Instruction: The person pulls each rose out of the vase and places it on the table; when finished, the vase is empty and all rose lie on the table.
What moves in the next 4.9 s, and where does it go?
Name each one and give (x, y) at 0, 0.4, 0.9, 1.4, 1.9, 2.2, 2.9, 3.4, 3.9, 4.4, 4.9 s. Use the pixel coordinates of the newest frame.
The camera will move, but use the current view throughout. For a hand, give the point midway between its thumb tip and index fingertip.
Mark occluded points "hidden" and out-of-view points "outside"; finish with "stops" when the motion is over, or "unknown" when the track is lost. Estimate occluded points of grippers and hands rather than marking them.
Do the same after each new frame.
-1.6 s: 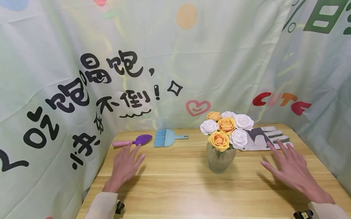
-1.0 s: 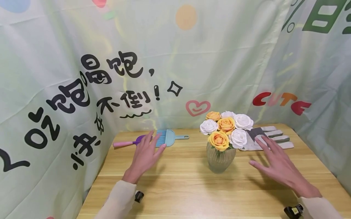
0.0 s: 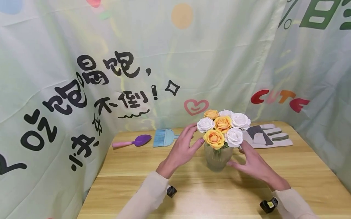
white rose: (205, 125) (206, 125) (205, 125) (200, 115) (203, 117) (203, 117) (192, 105) (149, 82) (120, 95) (110, 128) (113, 149)
left hand: (206, 132) (210, 132) (211, 130) (210, 121) (209, 124) (212, 126) (206, 117) (171, 94) (134, 107) (118, 138) (118, 159)

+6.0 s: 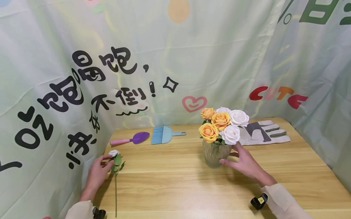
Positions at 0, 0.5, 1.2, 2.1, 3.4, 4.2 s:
orange rose: (209, 132) (209, 132) (209, 132) (209, 130) (140, 90) (131, 123)
left hand: (115, 159) (130, 144) (189, 141) (214, 137) (159, 103) (140, 133)

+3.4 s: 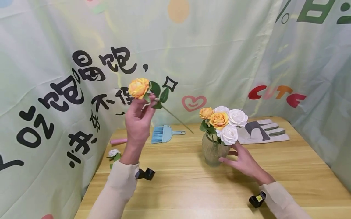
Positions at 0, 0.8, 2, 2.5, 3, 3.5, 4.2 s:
orange rose: (139, 89) (131, 122) (135, 147) stops
left hand: (158, 102) (140, 132) (142, 156) (141, 149) (171, 132) (206, 128) (213, 123)

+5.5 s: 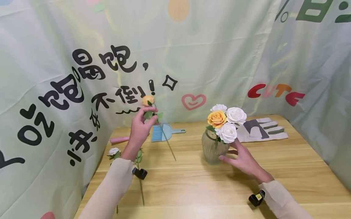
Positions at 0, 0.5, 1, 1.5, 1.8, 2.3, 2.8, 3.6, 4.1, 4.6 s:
orange rose: (148, 101) (153, 132) (155, 145) stops
orange rose: (217, 119) (217, 119) (217, 119) (217, 119) (217, 119) (217, 119) (217, 119) (212, 108) (183, 86) (150, 86)
left hand: (159, 113) (161, 142) (162, 154) (161, 152) (159, 151) (174, 136) (211, 131) (216, 122) (196, 100) (165, 101)

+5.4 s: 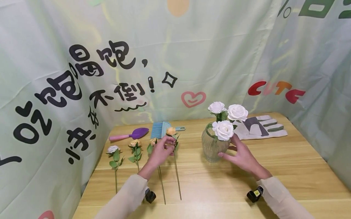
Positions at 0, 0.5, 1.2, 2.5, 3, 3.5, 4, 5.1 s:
orange rose: (171, 131) (177, 140) stops
white rose: (224, 130) (224, 130) (224, 130) (224, 130) (224, 130) (224, 130) (211, 133) (237, 113)
left hand: (178, 144) (182, 151) (183, 149) (211, 137) (207, 139) stops
right hand: (225, 142) (225, 142) (226, 142) (224, 142) (219, 144) (228, 139) (219, 145) (230, 125)

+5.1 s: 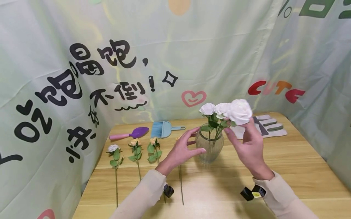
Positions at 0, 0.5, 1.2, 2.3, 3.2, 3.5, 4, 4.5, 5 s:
white rose: (239, 112) (308, 79) (275, 98) (228, 140) (224, 141) stops
left hand: (207, 138) (207, 138) (207, 138) (207, 138) (207, 138) (207, 138) (206, 138) (201, 139) (199, 140)
right hand: (230, 124) (276, 98) (272, 118) (235, 153) (238, 145) (236, 136) (226, 137) (220, 138) (226, 133)

